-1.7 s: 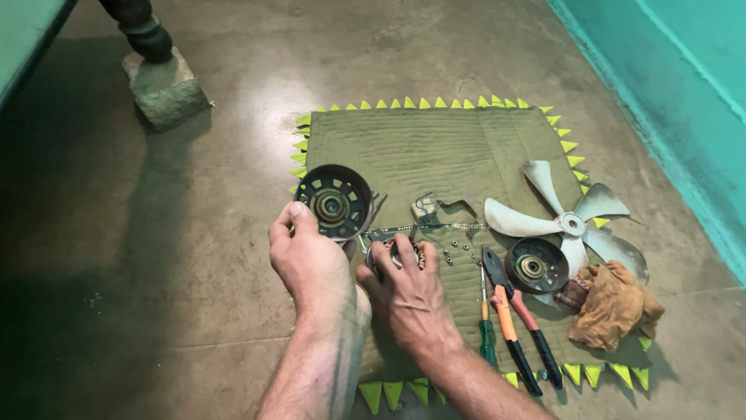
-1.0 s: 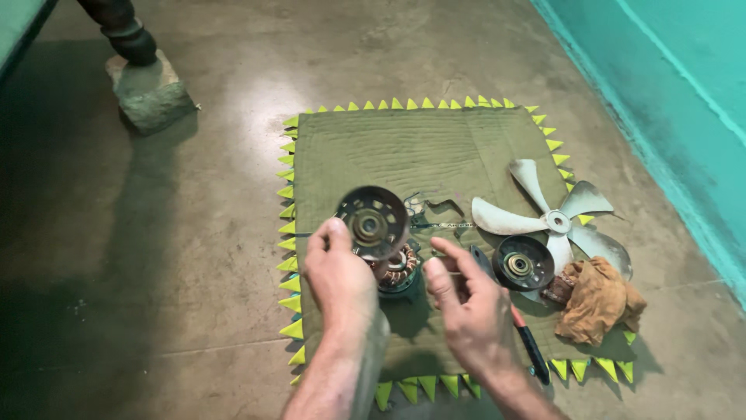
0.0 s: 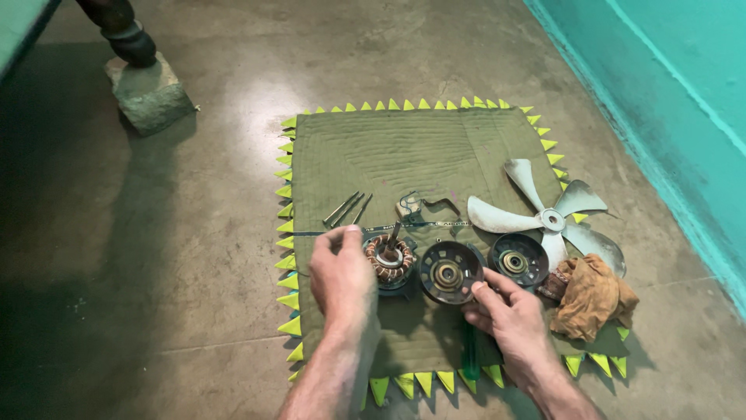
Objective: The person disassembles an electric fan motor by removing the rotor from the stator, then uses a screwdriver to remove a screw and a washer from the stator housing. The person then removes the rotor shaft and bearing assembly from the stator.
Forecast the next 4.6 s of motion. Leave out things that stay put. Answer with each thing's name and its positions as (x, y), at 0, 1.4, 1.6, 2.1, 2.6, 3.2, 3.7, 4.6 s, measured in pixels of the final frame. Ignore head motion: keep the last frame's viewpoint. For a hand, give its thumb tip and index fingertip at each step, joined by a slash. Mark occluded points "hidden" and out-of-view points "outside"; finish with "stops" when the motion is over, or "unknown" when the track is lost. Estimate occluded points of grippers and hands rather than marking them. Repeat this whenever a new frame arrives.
clear tester screwdriver: (344, 245) (344, 245) (341, 242) (309, 255) (341, 252) (397, 246) (445, 274) (490, 261)
left hand: (351, 229)/(349, 236) (338, 275)/(352, 246) (335, 275)/(350, 247) (340, 272)/(333, 267) (325, 273)/(314, 262) (404, 253)/(374, 228) (441, 271)/(398, 243) (432, 253)/(431, 254)
right hand: (477, 287)/(474, 272) (470, 291)/(476, 279) (468, 293)/(472, 281) (470, 293)/(475, 282) (470, 292)/(478, 283) (462, 292)/(460, 277) (460, 317)/(456, 292) (505, 282)/(495, 269)

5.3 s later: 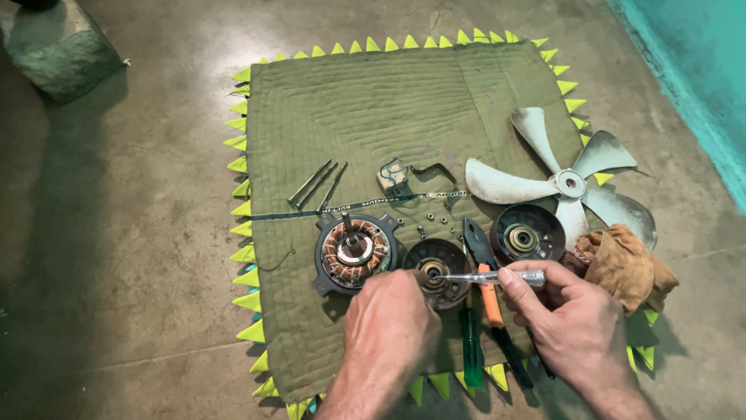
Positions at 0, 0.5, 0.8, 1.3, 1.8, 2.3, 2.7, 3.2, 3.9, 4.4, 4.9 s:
left hand: (414, 306)/(423, 282) (419, 319)/(427, 277) (426, 326)/(430, 288) (430, 314)/(421, 276) (430, 294)/(415, 288) (430, 303)/(415, 279) (430, 311)/(413, 276) (428, 313)/(422, 280) (426, 320)/(426, 286) (426, 310)/(423, 275) (434, 322)/(426, 270)

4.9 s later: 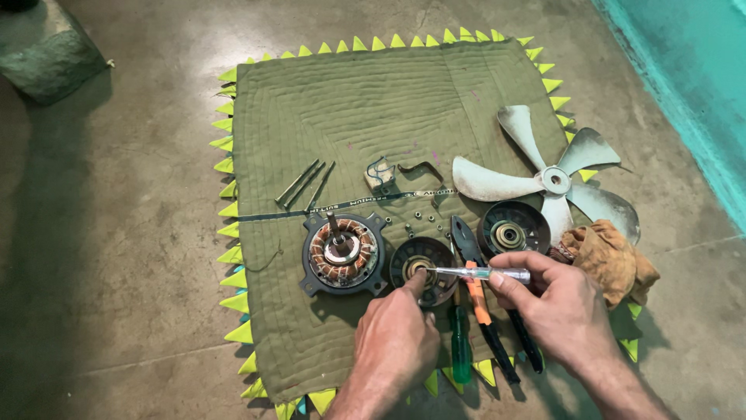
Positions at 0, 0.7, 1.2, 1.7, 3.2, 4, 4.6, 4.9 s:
clear tester screwdriver: (479, 273) (480, 272) (473, 276) (474, 275) (484, 270) (493, 267) (496, 261) (498, 261)
left hand: (422, 321)/(415, 270) (419, 299)/(412, 259) (421, 303)/(415, 265) (412, 299)/(404, 276) (427, 290)/(423, 265) (417, 296)/(424, 279) (426, 286)/(425, 276) (429, 285)/(427, 276)
right hand: (493, 276)/(494, 265) (491, 277)/(500, 263) (483, 280)/(492, 266) (487, 278)/(488, 269) (504, 269)/(497, 259) (515, 260)/(504, 262) (524, 248)/(512, 258) (527, 246)/(516, 259)

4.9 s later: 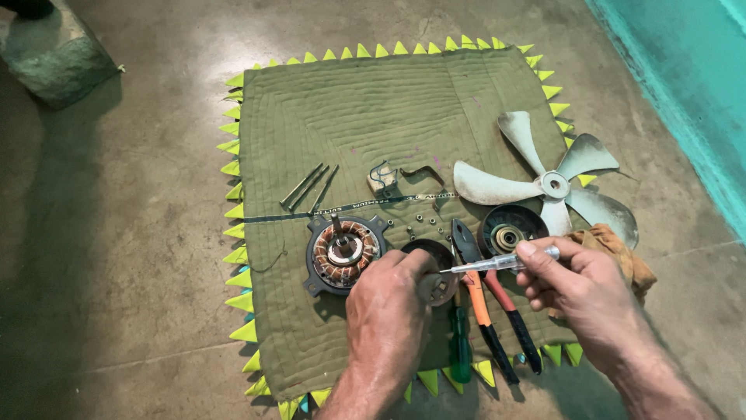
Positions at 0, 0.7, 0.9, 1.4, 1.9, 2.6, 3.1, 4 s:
clear tester screwdriver: (499, 262) (503, 249) (505, 247) (502, 251) (501, 253) (500, 251) (497, 255) (472, 274)
left hand: (431, 286)/(429, 277) (428, 259)/(424, 259) (424, 258)/(422, 257) (425, 257)/(422, 257) (423, 254)/(422, 260) (420, 254)/(421, 262) (421, 255)/(420, 263) (402, 256)/(401, 262)
right hand: (527, 249)/(517, 261) (539, 252)/(527, 243) (540, 254)/(528, 243) (533, 254)/(524, 247) (530, 256)/(522, 245) (530, 257)/(525, 246) (524, 263)/(521, 250) (470, 276)/(481, 264)

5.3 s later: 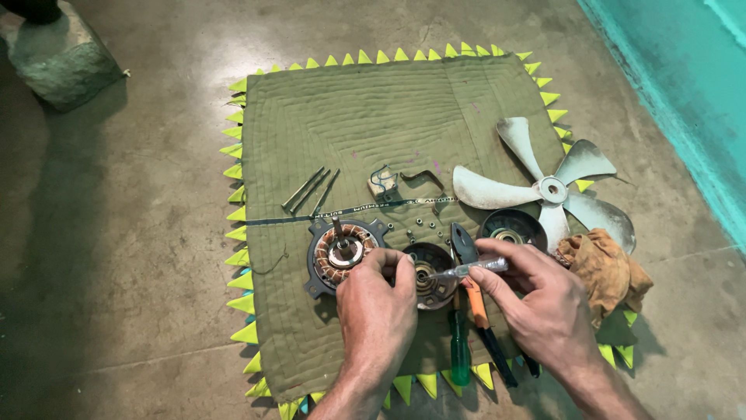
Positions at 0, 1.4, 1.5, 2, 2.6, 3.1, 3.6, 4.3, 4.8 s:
clear tester screwdriver: (469, 270) (468, 266) (467, 266) (470, 263) (483, 251) (483, 250) (482, 251) (483, 250) (491, 240)
right hand: (476, 274)/(480, 246) (480, 270)/(504, 260) (479, 269)/(504, 259) (484, 266)/(509, 255) (514, 242)/(527, 222) (514, 243)/(535, 229) (517, 241)/(537, 236) (516, 241)/(544, 234) (523, 239)/(542, 214)

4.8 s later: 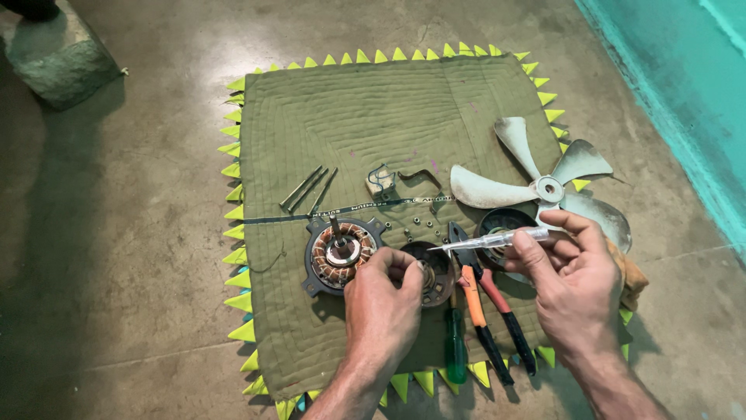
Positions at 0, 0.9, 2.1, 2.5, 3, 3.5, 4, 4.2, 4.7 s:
right hand: (522, 239)/(540, 214) (537, 236)/(557, 216) (532, 238)/(550, 222) (536, 236)/(560, 216) (533, 237)/(557, 222) (532, 238)/(557, 222) (532, 235)/(565, 222) stops

